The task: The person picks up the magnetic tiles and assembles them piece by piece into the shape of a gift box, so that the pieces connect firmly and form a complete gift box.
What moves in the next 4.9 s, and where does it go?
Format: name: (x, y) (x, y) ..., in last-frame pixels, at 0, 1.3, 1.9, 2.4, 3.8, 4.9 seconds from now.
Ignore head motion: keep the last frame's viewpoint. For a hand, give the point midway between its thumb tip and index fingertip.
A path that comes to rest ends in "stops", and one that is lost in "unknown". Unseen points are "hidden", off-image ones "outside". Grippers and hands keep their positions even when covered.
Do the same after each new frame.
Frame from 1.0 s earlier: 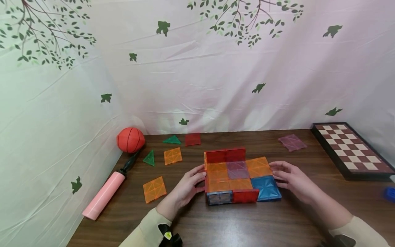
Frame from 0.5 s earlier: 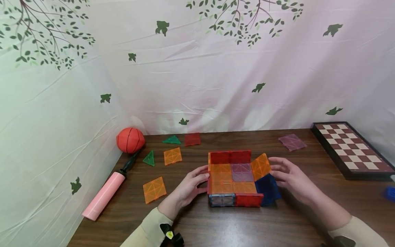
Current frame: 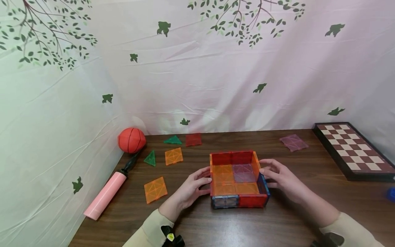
purple square tile: (294, 143) (290, 140) (268, 134) (228, 152) (222, 161) (222, 161)
left hand: (214, 174) (215, 172) (216, 173) (215, 172) (211, 176) (164, 196)
right hand: (265, 166) (297, 141) (268, 136) (228, 154) (240, 148) (261, 163)

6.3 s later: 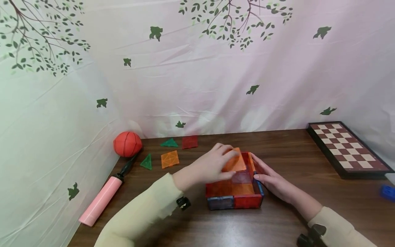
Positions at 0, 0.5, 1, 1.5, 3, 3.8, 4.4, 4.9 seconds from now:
orange square tile: (235, 161) (248, 161) (245, 162) (240, 160) stops
orange square tile: (170, 159) (170, 159) (170, 159) (170, 159) (188, 154) (220, 182) stops
left hand: (240, 165) (255, 163) (250, 163) (214, 143) (194, 154) (230, 184) (234, 187) (234, 187)
right hand: (257, 164) (257, 166) (256, 165) (256, 165) (256, 165) (252, 155) stops

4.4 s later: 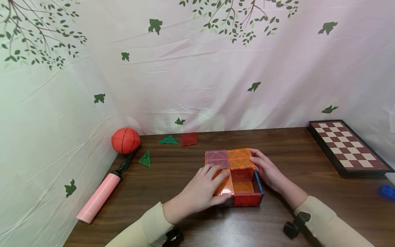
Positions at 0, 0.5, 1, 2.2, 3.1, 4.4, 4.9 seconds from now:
red square tile: (189, 139) (189, 139) (189, 139) (194, 145) (207, 138) (252, 184) (247, 180)
left hand: (234, 186) (234, 186) (212, 156) (197, 147) (212, 140) (259, 186) (221, 175)

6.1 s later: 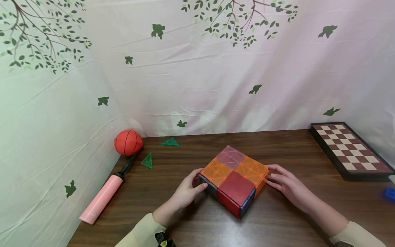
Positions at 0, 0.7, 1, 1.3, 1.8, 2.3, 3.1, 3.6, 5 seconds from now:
purple square tile: (230, 156) (231, 156) (236, 157) (242, 158) stops
orange square tile: (252, 169) (251, 171) (252, 174) (252, 179) (249, 183) stops
orange square tile: (215, 172) (215, 170) (216, 166) (219, 162) (221, 159) stops
red square tile: (236, 187) (235, 187) (230, 185) (226, 184) (222, 183) stops
green triangle tile: (147, 161) (147, 161) (147, 161) (147, 161) (147, 161) (147, 161) (164, 161) (170, 161) (224, 166)
left hand: (209, 178) (210, 190) (211, 183) (213, 176) (195, 170) (163, 168) (163, 166) (168, 159) (221, 165)
right hand: (270, 170) (253, 158) (257, 163) (263, 168) (264, 170) (264, 169) (264, 170) (265, 170) (262, 173)

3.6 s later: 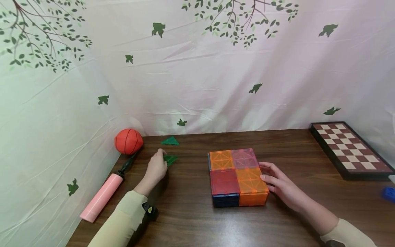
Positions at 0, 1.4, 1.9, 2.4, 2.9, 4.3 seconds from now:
green triangle tile: (170, 160) (224, 165) (221, 167) stops
green triangle tile: (170, 141) (170, 141) (170, 141) (170, 141) (177, 146) (187, 144)
left hand: (168, 158) (221, 164) (220, 165) (193, 141) (178, 146) (185, 142)

